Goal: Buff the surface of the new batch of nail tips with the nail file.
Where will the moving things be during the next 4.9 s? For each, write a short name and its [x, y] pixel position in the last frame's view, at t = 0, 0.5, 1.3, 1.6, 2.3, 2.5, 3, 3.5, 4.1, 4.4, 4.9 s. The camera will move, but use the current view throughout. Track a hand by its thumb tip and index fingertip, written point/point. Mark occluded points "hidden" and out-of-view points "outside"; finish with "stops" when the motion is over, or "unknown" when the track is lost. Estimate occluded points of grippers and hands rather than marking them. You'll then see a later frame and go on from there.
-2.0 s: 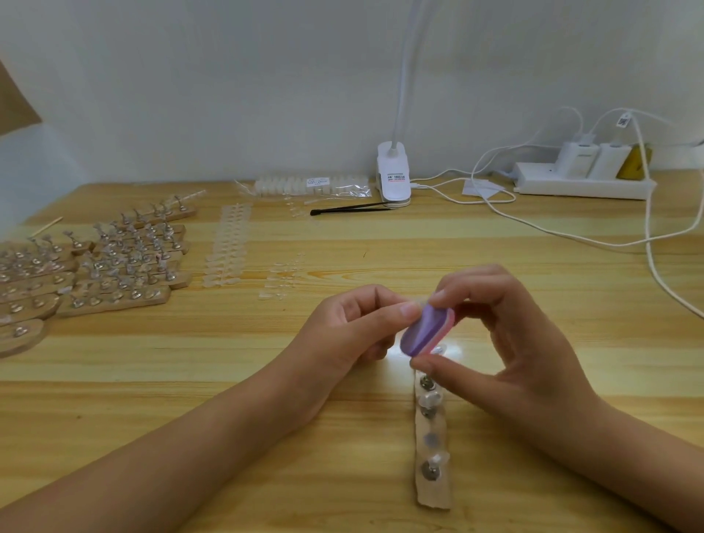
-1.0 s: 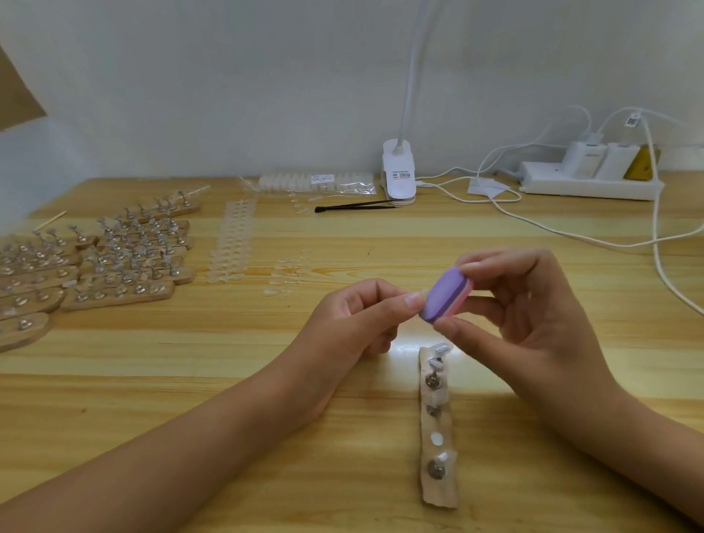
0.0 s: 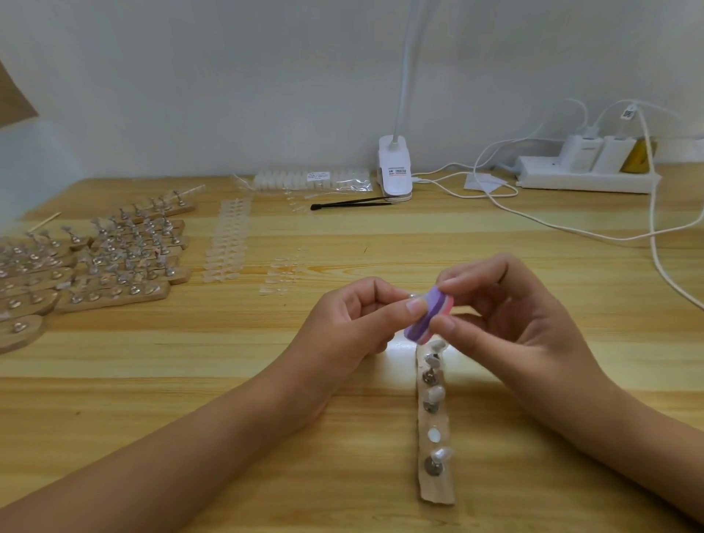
pink and purple nail buffer: [429, 314] [441, 308] [446, 310] [458, 306] [458, 297] [446, 317] [451, 322] [470, 295] [458, 305] [430, 310] [488, 313]
metal stand with nail tip: [415, 298] [421, 308] [427, 318] [418, 305] [431, 325] [423, 321] [418, 309] [425, 310] [430, 324] [444, 351] [436, 327]
left hand: [421, 306]/[417, 314] [436, 318]/[420, 320] [443, 335]/[438, 328] [433, 324]/[419, 324] [448, 338]/[431, 337] [438, 331]/[427, 332] [432, 326]/[419, 327] [436, 321]/[425, 326] [447, 338]/[436, 337] [462, 366]/[449, 357] [442, 334]/[429, 345]
right hand: [440, 317]/[451, 288] [453, 304]/[434, 276] [447, 316]/[419, 296] [456, 303]/[434, 288] [450, 300]/[447, 270] [436, 312]/[426, 290] [445, 314]/[431, 293] [478, 287]/[478, 265] [463, 294]/[444, 272] [430, 309]/[411, 286] [463, 316]/[449, 292]

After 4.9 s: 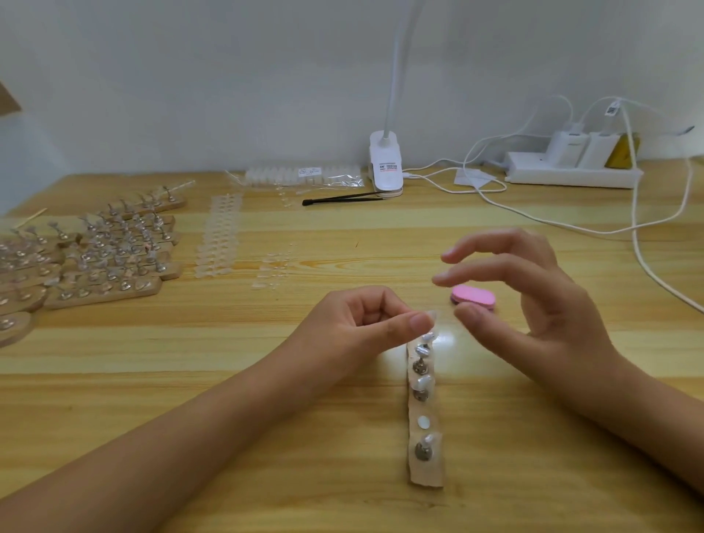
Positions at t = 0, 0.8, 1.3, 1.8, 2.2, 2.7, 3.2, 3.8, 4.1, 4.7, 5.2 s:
pink and purple nail buffer: [473, 297] [473, 297] [473, 297] [473, 297] [473, 297] [473, 297] [473, 297] [471, 296] [460, 260] [426, 313] [439, 295]
metal stand with nail tip: [426, 316] [423, 417] stops
metal stand with nail tip: [424, 448] [424, 448] [424, 448] [424, 465] [437, 310] [426, 310] [435, 307] [412, 294] [407, 286] [405, 297] [415, 311]
left hand: [431, 323]/[419, 335] [369, 243]/[406, 306] [376, 251]/[410, 306] [411, 300]/[420, 328] [432, 314]/[440, 316] [438, 321]/[437, 311] [430, 309]/[440, 316] [417, 300]/[408, 315] [417, 296]/[413, 302] [417, 308]/[402, 315] [431, 323]/[414, 324]
right hand: [451, 306]/[438, 282] [415, 409]/[420, 399] [436, 415]/[416, 398] [401, 446]/[420, 436] [429, 319]/[443, 308] [424, 320]/[427, 312] [428, 311]/[438, 310] [451, 311]/[442, 285] [484, 267]/[457, 241] [436, 306]/[421, 282] [437, 293]/[435, 271]

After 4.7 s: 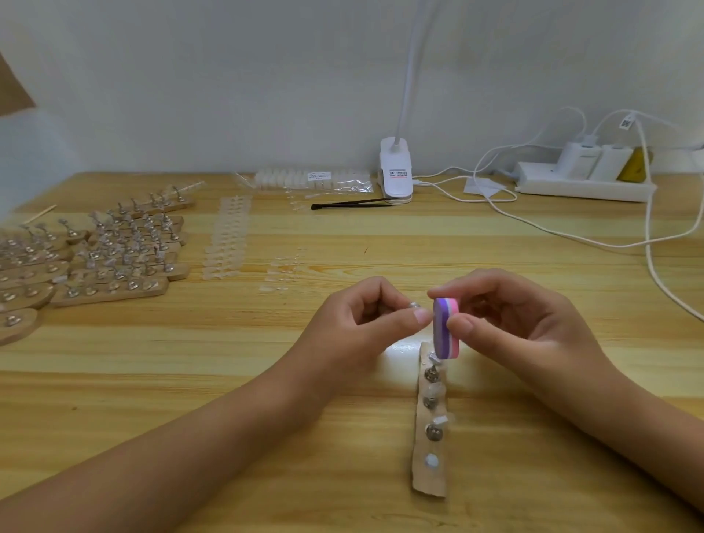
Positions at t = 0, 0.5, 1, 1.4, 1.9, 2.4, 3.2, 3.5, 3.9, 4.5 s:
pink and purple nail buffer: [445, 327] [459, 309] [447, 314] [456, 294] [452, 323] [473, 302] [450, 319] [467, 309] [457, 305] [458, 306]
metal stand with nail tip: [417, 308] [428, 322] [425, 319] [435, 328] [432, 325] [427, 317] [424, 309] [428, 312] stops
left hand: [429, 319]/[413, 325] [445, 335]/[426, 336] [441, 332]/[426, 335] [449, 340]/[433, 339] [446, 339]/[428, 336] [443, 332]/[425, 333] [432, 322]/[417, 329] stops
right hand: [450, 318]/[434, 293] [452, 305]/[450, 282] [450, 305]/[437, 289] [453, 288]/[451, 277] [461, 313]/[441, 294] [485, 306]/[479, 276] [455, 311]/[440, 291] [459, 308]/[447, 283] [449, 295]/[447, 283] [454, 306]/[457, 286]

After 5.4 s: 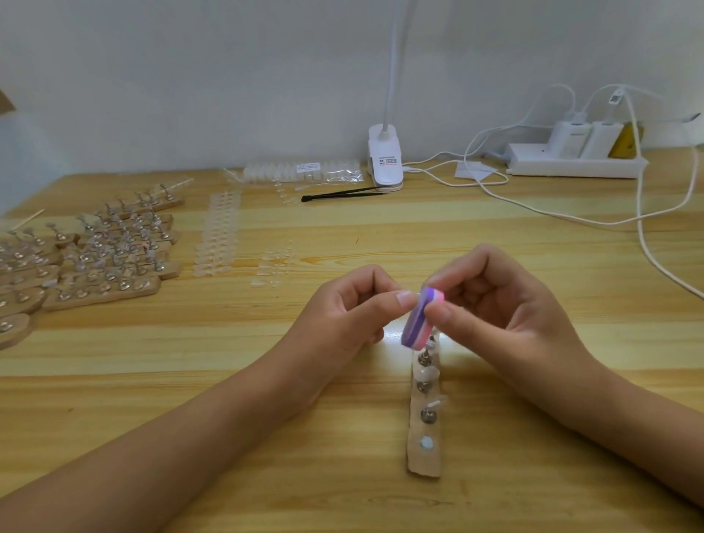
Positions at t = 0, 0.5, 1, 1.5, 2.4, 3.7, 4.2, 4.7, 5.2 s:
pink and purple nail buffer: [421, 318] [438, 279] [437, 289] [430, 296] [430, 288] [429, 308] [427, 318] [427, 320] [423, 340]
metal stand with nail tip: [415, 295] [414, 293] [413, 291] [414, 292] [411, 285] [414, 312] [415, 326] stops
left hand: [416, 298]/[401, 313] [414, 299]/[397, 313] [420, 298]/[397, 309] [421, 300]/[400, 309] [408, 289]/[397, 305] [411, 311]/[409, 322] [411, 328]/[409, 333] [409, 325]/[406, 327] [410, 324]/[407, 328]
right hand: [425, 303]/[437, 284] [448, 285]/[454, 266] [452, 291]/[456, 267] [444, 286]/[453, 273] [438, 295]/[447, 278] [424, 330]/[416, 257] [422, 332]/[411, 279] [417, 340]/[422, 287] [406, 356]/[438, 294]

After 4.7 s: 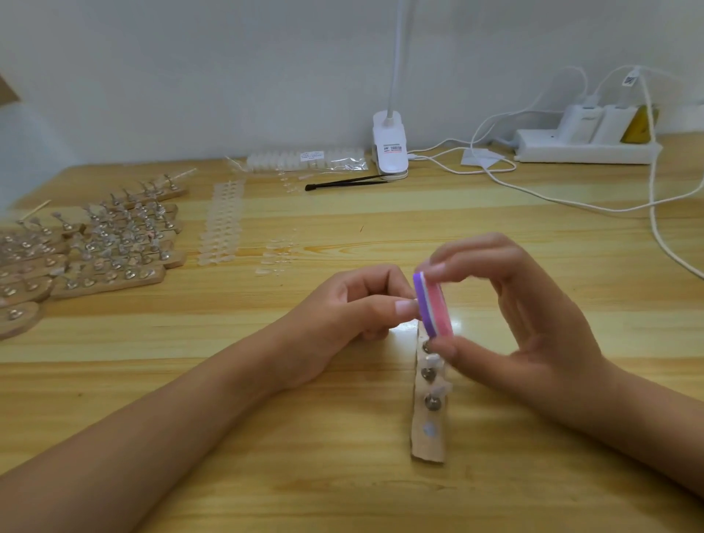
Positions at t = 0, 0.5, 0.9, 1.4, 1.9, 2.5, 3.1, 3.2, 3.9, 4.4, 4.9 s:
pink and purple nail buffer: [432, 306] [428, 326] [424, 345] [428, 321] [437, 293] [434, 298] [464, 259] [450, 263] [436, 305] [428, 303] [427, 321]
left hand: [414, 312]/[411, 314] [414, 311]/[411, 315] [415, 312]/[410, 315] [411, 311]/[406, 316] [414, 313]/[406, 320] [412, 314]/[407, 322] [409, 310]/[409, 319] [408, 302]/[404, 315] [410, 313]/[405, 326] [406, 298]/[401, 311] [409, 307]/[406, 309]
right hand: [422, 326]/[427, 272] [411, 342]/[443, 280] [408, 355]/[439, 292] [412, 349]/[439, 289] [417, 344]/[446, 285] [414, 348]/[441, 296] [456, 287]/[475, 236] [454, 291]/[455, 245] [457, 310]/[424, 265] [425, 330]/[424, 270] [419, 336]/[426, 278]

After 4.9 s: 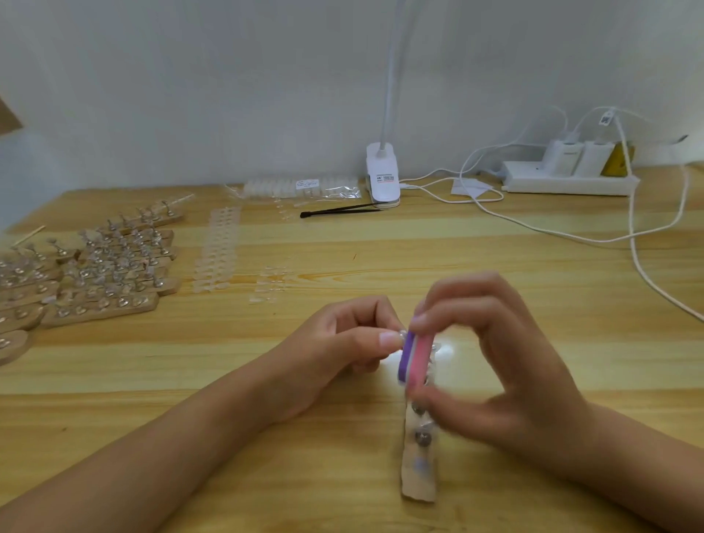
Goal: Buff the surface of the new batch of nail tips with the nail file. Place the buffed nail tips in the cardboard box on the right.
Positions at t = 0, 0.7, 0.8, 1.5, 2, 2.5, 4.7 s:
pink and purple nail buffer: [415, 357] [422, 346] [415, 340] [417, 326] [451, 282] [447, 290] [447, 290]
left hand: [397, 343]/[395, 344] [395, 347]/[392, 352] [396, 346]/[393, 350] [397, 343]/[389, 347] [415, 341]/[405, 351] [415, 336]/[396, 345] unknown
right hand: [407, 371]/[413, 315] [418, 356]/[413, 296] [411, 364]/[406, 303] [413, 357]/[415, 297] [451, 303]/[435, 260] [408, 342]/[406, 324] unknown

